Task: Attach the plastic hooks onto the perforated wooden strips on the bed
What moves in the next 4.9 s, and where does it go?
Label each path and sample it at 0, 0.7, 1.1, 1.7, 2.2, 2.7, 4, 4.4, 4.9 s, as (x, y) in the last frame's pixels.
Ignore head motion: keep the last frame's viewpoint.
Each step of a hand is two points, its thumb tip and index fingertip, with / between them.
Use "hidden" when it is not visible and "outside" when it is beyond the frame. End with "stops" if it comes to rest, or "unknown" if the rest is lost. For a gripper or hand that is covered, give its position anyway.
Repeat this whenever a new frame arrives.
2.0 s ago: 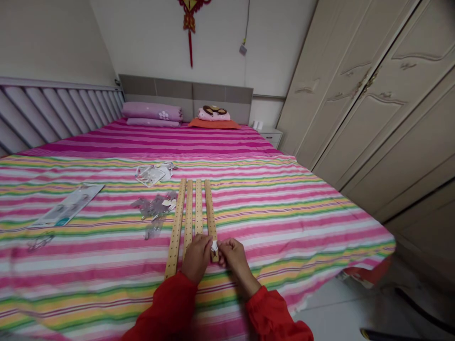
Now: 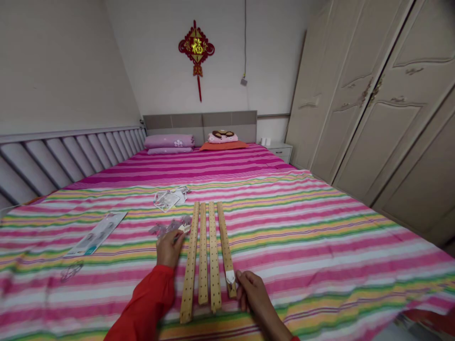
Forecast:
white plastic hook: (186, 230) (220, 258) (231, 253) (227, 255) (226, 252) (228, 252) stops
left hand: (186, 233)/(184, 234) (218, 262)/(215, 262) (229, 257)/(225, 257) (226, 254)/(223, 255) (229, 253)/(224, 254) (228, 254)/(228, 248) (223, 263)/(232, 253) (220, 265)/(232, 253) (231, 262)/(236, 253)
right hand: (237, 269)/(240, 285) (223, 247)/(221, 254) (233, 243)/(234, 250) (254, 241)/(251, 248) (249, 243)/(246, 245) (229, 249)/(231, 250) (229, 252)/(234, 254) (260, 250)/(256, 242) (258, 252)/(250, 230)

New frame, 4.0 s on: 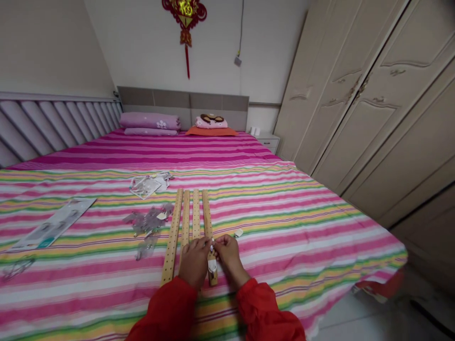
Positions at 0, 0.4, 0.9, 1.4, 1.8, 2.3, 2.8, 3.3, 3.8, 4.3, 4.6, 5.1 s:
white plastic hook: (239, 233) (239, 234) (238, 236) (238, 235) (238, 235) (220, 243) (212, 225) (208, 227) (208, 228) (208, 230) stops
left hand: (204, 252)/(215, 242) (202, 254)/(214, 242) (213, 251)/(218, 242) (224, 251)/(228, 242) (230, 246)/(227, 238) (220, 239)/(216, 239) (212, 224)/(207, 220) (208, 227)/(208, 223) (204, 231)/(212, 225) (204, 231)/(211, 228) (205, 231)/(211, 228) (203, 236)/(213, 226)
right hand: (212, 241)/(216, 243) (243, 238)/(239, 231) (241, 240)/(234, 219) (239, 233)/(235, 232) (238, 234)/(235, 230) (226, 236)/(220, 235) (213, 225)/(215, 225) (211, 226)/(213, 228) (210, 226)/(213, 228) (210, 226)/(213, 228) stops

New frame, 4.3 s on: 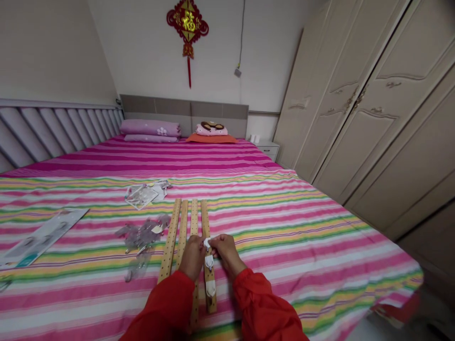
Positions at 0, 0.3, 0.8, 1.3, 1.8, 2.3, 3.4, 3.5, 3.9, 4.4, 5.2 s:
perforated wooden strip: (207, 249) (207, 249) (207, 249) (207, 249) (213, 266) stops
white plastic hook: (210, 288) (210, 288) (210, 288) (210, 286) (220, 316) stops
white plastic hook: (209, 261) (209, 261) (209, 261) (209, 260) (216, 281) stops
white plastic hook: (207, 243) (207, 243) (209, 245) (208, 242) (212, 258) stops
white plastic hook: (157, 229) (157, 229) (157, 229) (157, 229) (157, 229) (159, 227) (201, 248) (208, 247) (212, 239) stops
left hand: (202, 245)/(210, 241) (203, 245)/(210, 241) (201, 251)/(212, 238) (197, 253)/(207, 233) (196, 268)/(206, 246) (159, 231)/(159, 223) (201, 243)/(203, 241) (208, 242)/(209, 240) (212, 234)/(210, 230) (209, 241)/(210, 236) (207, 243)/(209, 237)
right hand: (209, 239)/(212, 241) (207, 239)/(213, 240) (208, 235)/(215, 241) (211, 234)/(213, 244) (217, 250)/(219, 264) (219, 250)/(221, 264) (216, 245)/(214, 247) (213, 243)/(211, 244) (213, 237)/(216, 237) (213, 239)/(217, 240) (210, 236)/(216, 240)

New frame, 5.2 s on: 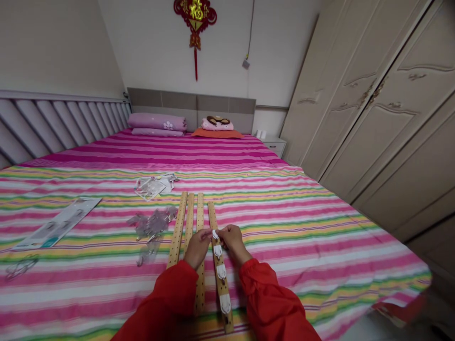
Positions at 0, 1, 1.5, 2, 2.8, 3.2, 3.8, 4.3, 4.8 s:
white plastic hook: hidden hidden hidden hidden (160, 213) (164, 214) (165, 221) (169, 222) (203, 226)
left hand: (213, 237)/(215, 231) (211, 251)/(219, 234) (171, 221)/(175, 222) unknown
right hand: (215, 230)/(222, 234) (214, 229)/(223, 234) (220, 222)/(222, 236) (221, 221)/(222, 234) (224, 224)/(225, 233) (186, 226)/(187, 218) (167, 234)/(171, 233) (175, 233)/(177, 228) (205, 224)/(207, 222)

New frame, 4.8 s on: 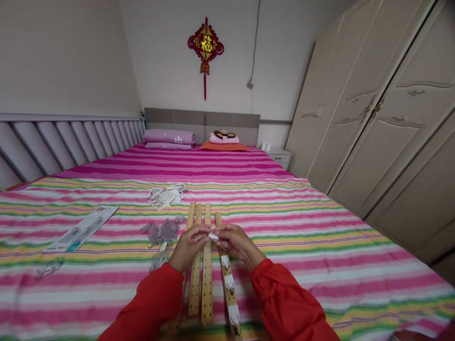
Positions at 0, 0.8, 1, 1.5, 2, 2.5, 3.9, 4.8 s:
white plastic hook: (213, 235) (225, 238) (227, 242) (222, 235) (223, 236) (224, 230) (221, 232) (221, 233)
left hand: (212, 239)/(211, 234) (224, 241)/(221, 237) (222, 239)/(221, 236) (219, 240)/(218, 236) (221, 238)/(219, 236) (215, 235)/(216, 231) (217, 242)/(221, 232) (213, 248)/(222, 234)
right hand: (214, 233)/(216, 231) (227, 230)/(223, 231) (226, 237)/(223, 235) (225, 239)/(224, 228) (225, 236)/(222, 233) (225, 227)/(226, 228) (222, 228)/(223, 229) (223, 226)/(226, 232)

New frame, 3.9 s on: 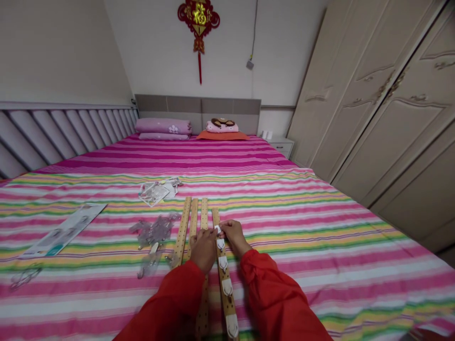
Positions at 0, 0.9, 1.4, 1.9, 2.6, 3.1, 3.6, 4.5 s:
white plastic hook: (232, 325) (232, 325) (231, 327) (225, 339) stops
white plastic hook: (227, 286) (227, 286) (226, 288) (223, 295) stops
white plastic hook: hidden hidden hidden hidden hidden (152, 229) (202, 232) (213, 237)
left hand: (213, 241)/(218, 229) (209, 246)/(219, 231) (214, 259)/(215, 237) (176, 244)/(180, 244) (154, 247)/(149, 249) (149, 229)/(147, 233) (201, 231)/(200, 232) (217, 244)/(211, 241)
right hand: (219, 225)/(220, 226) (219, 223)/(223, 229) (226, 241)/(223, 247) (228, 248)/(228, 254) (228, 251)/(227, 254) (230, 250)/(231, 251) (207, 247)/(210, 231) (211, 243)/(211, 233)

